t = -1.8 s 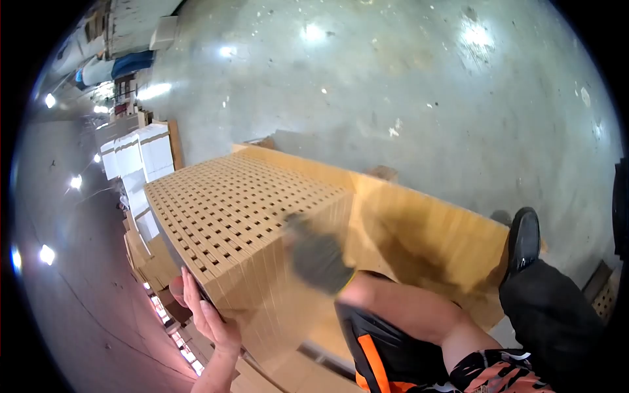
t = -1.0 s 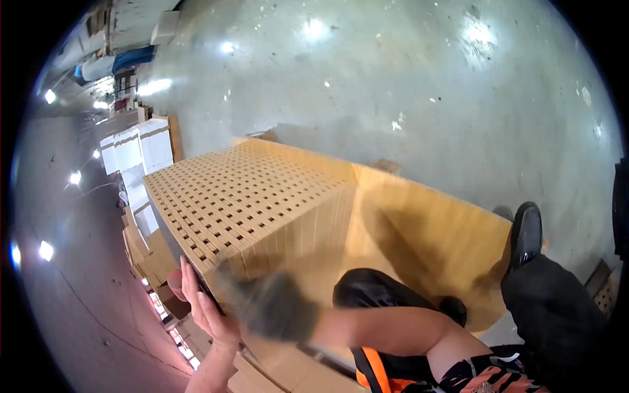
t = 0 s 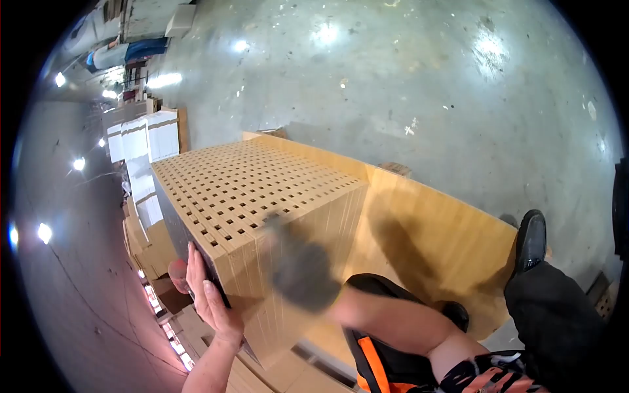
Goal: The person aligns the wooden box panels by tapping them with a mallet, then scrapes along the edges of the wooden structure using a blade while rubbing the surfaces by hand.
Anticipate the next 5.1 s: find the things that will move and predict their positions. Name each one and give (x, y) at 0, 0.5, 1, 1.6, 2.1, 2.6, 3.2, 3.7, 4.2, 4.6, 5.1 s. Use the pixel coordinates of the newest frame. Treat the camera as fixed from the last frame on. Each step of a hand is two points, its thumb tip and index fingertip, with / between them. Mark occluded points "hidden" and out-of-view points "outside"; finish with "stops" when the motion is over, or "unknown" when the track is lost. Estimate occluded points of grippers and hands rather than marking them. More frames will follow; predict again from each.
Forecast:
flat black metal scraper blade: (269, 221) (376, 174) (253, 264) (364, 178) (276, 233) (289, 201) (198, 302) (287, 193) (368, 205) (406, 211) (406, 211)
left hand: (203, 284)/(197, 249) (204, 285)/(198, 249) (206, 284)/(199, 248) (205, 285)/(196, 248) (207, 284)/(199, 248) (207, 285)/(197, 250) (206, 283)/(196, 250) (202, 289)/(199, 254) (195, 289)/(198, 253) stops
right hand: (245, 270)/(240, 240) (378, 185)/(375, 183) (291, 260)/(277, 230) (362, 197)/(362, 186) (295, 253)/(293, 217) (290, 243)/(295, 199) (218, 309)/(201, 283) (269, 248)/(272, 210) (395, 221)/(399, 203) (267, 225)/(282, 205) (332, 197)/(340, 179)

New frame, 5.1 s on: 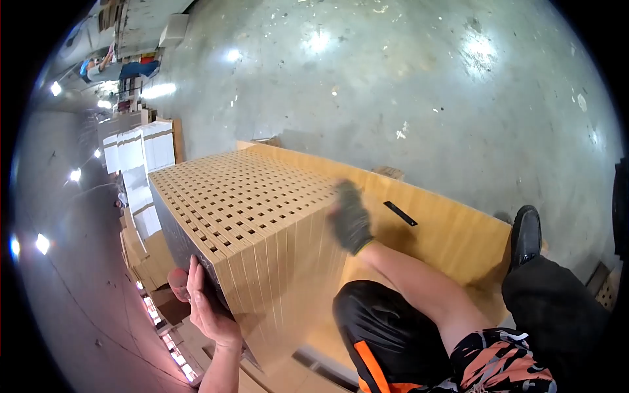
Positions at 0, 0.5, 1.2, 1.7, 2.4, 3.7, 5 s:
flat black metal scraper blade: (400, 213) (400, 213) (411, 195) (418, 182) (411, 184) (385, 179) (363, 186)
left hand: (193, 297)/(198, 263) (193, 295)/(200, 262) (196, 295)/(197, 262) (332, 253)/(329, 219) (353, 205)/(355, 204) (245, 274)/(194, 241) (246, 273)/(199, 240)
right hand: (327, 203)/(334, 185) (326, 194)/(323, 199) (394, 208)/(399, 186) (422, 190)/(422, 184) (416, 192)/(419, 188) (387, 185)/(385, 177) (367, 195)/(363, 184)

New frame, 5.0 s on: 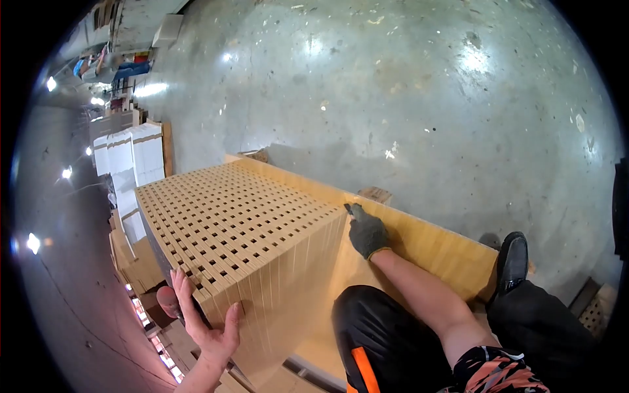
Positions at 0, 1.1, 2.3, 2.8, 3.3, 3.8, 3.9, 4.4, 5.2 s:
flat black metal scraper blade: (349, 209) (352, 212) (353, 215) (362, 186) (358, 215) (351, 214) (350, 213) (353, 207) (262, 273)
right hand: (352, 219)/(349, 207) (357, 223)/(357, 211) (359, 228)/(357, 210) (364, 196)/(368, 178) (360, 230)/(362, 213) (360, 227)/(359, 210) (360, 226)/(360, 213) (358, 218)/(356, 204) (290, 286)/(275, 262)

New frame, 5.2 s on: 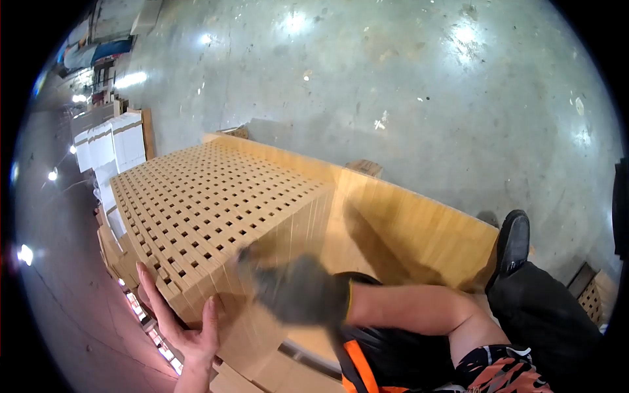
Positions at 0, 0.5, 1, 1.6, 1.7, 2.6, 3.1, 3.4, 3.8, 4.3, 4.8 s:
flat black metal scraper blade: (239, 261) (247, 224) (174, 289) (324, 242) (323, 243) (337, 186) (235, 266) (299, 210) (275, 225) (163, 318) (214, 263)
left hand: (206, 302)/(143, 270) (168, 320)/(145, 272) (177, 316)/(140, 274) (198, 296)/(170, 281) (196, 295)/(170, 280) (172, 322)/(150, 283) (173, 323)/(151, 282) unknown
right hand: (273, 275)/(253, 248) (249, 265)/(242, 241) (198, 323)/(181, 283) (330, 259)/(330, 240) (331, 262)/(332, 243) (343, 203)/(339, 191) (242, 289)/(229, 253) (283, 227)/(303, 203) (267, 246)/(282, 219) (194, 335)/(174, 308) (228, 285)/(226, 244)

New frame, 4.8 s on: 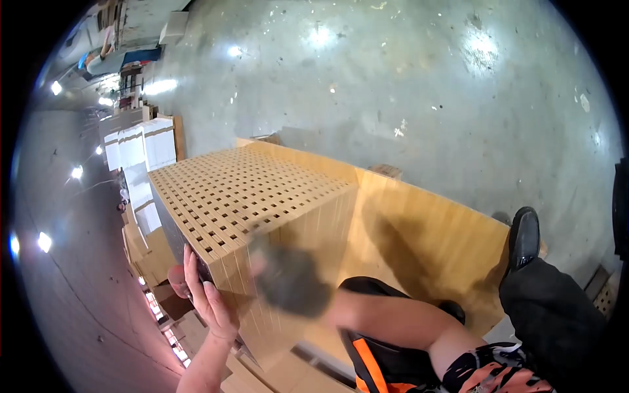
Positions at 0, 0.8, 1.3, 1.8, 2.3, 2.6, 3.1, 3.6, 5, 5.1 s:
flat black metal scraper blade: (252, 236) (359, 180) (364, 181) (275, 240) (251, 253) (245, 256) (276, 197) (239, 247) (328, 176) (313, 192)
right hand: (261, 257)/(264, 220) (354, 200)/(359, 186) (367, 198)/(370, 185) (315, 254)/(298, 241) (296, 264)/(281, 235) (277, 264)/(267, 241) (281, 236)/(282, 210) (258, 275)/(249, 247) (331, 200)/(328, 183) (320, 222)/(314, 204)

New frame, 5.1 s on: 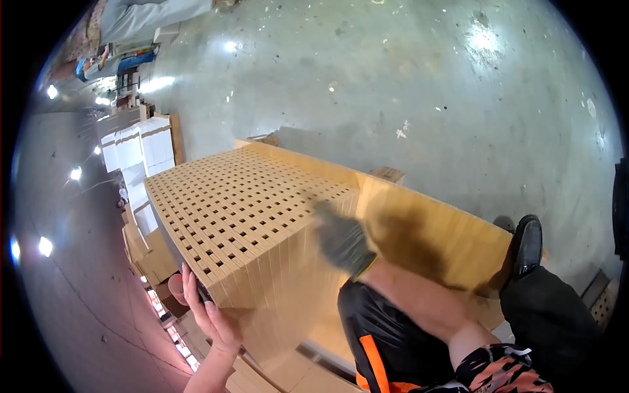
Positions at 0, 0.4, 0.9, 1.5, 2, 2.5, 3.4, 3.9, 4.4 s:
flat black metal scraper blade: (313, 201) (337, 186) (214, 297) (258, 235) (195, 301) (210, 319) stops
left hand: (207, 304)/(190, 272) (207, 304)/(191, 272) (207, 301)/(192, 278) (199, 306)/(208, 303) (191, 316)/(212, 314) (196, 310)/(214, 316) (195, 311)/(189, 271) (195, 309)/(185, 269) (197, 309)/(198, 275)
right hand: (320, 233)/(313, 214) (330, 213)/(328, 199) (240, 312)/(227, 282) (266, 267)/(265, 241) (235, 330)/(207, 302) (253, 327)/(238, 310) (245, 271)/(243, 252) (354, 200)/(356, 195) (261, 284)/(249, 264)

